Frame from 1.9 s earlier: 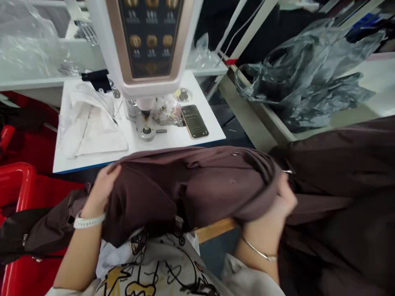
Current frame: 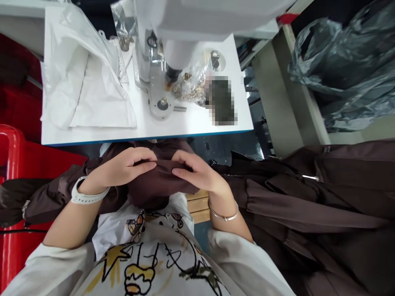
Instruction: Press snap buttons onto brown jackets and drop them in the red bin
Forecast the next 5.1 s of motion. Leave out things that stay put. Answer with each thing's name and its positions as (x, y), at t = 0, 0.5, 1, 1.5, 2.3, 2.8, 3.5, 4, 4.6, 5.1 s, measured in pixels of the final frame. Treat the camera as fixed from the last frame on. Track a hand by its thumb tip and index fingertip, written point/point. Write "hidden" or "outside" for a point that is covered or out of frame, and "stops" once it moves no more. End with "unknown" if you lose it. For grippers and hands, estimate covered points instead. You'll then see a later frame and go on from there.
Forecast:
brown jacket: (145, 174) (150, 178) (152, 148) (153, 142) (153, 144) (152, 148) (134, 173) stops
metal snap button cap: hidden hidden hidden hidden hidden hidden (192, 106) (157, 89) hidden hidden
metal snap button socket: hidden hidden hidden hidden hidden hidden hidden hidden (182, 82) (190, 72)
left hand: (157, 164)/(156, 170) (156, 170)/(143, 178) (161, 97)/(165, 100) (161, 90)/(162, 96) (157, 93)/(158, 98) (156, 91)/(155, 102) (164, 181)/(163, 183) stops
right hand: (170, 172)/(173, 172) (175, 180)/(184, 179) (173, 106)/(165, 92) (171, 98)/(168, 102) (167, 99)/(163, 102) (168, 101)/(172, 106) (189, 107)/(187, 108) (165, 103)/(163, 88) (188, 80)/(180, 82) (184, 74)/(183, 76)

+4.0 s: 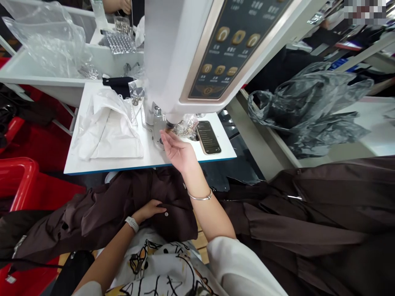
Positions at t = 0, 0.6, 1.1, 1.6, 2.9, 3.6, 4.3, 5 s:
brown jacket: (136, 201) (138, 201) (137, 202) (133, 202) (149, 211) (153, 212) (166, 203) (162, 176)
metal snap button socket: hidden (179, 125) (184, 120) (163, 140) (165, 140) (165, 140) (165, 140) hidden
left hand: (167, 210)/(166, 212) (168, 209)/(166, 211) (168, 210)/(165, 212) (167, 209)/(165, 212) (131, 204)/(132, 198) (127, 193)/(134, 189) (168, 162)/(161, 172) (166, 132)/(167, 135)
right hand: (168, 140)/(167, 131) (183, 124)/(178, 125) (180, 122)/(179, 122) (165, 142)/(162, 141) (189, 207)/(174, 201) (156, 197)/(158, 204) (176, 172)/(179, 178) (168, 137)/(168, 137)

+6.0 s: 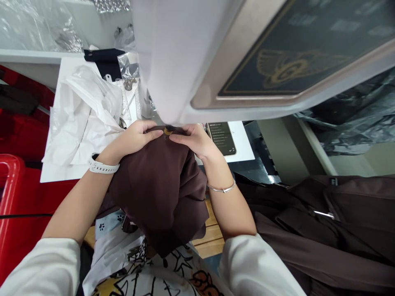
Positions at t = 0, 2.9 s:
brown jacket: (159, 187) (155, 251)
right hand: (169, 137)/(169, 137) (183, 219)/(184, 217)

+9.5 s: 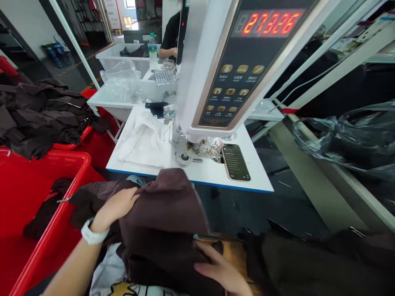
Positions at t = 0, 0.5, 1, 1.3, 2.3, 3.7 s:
brown jacket: (160, 226) (149, 203) (155, 220) (156, 219) (158, 218) (160, 215)
metal snap button cap: hidden hidden (204, 158) (194, 153) (188, 143) hidden
left hand: (148, 185)/(149, 189) (169, 220)/(175, 203) (161, 213)/(164, 219) (165, 215)/(171, 219) (169, 214)/(176, 213) (172, 213)/(178, 213)
right hand: (194, 264)/(188, 245) (179, 199)/(180, 204) (202, 160)/(205, 156) (194, 153)/(196, 152) (197, 155)/(197, 146) unknown

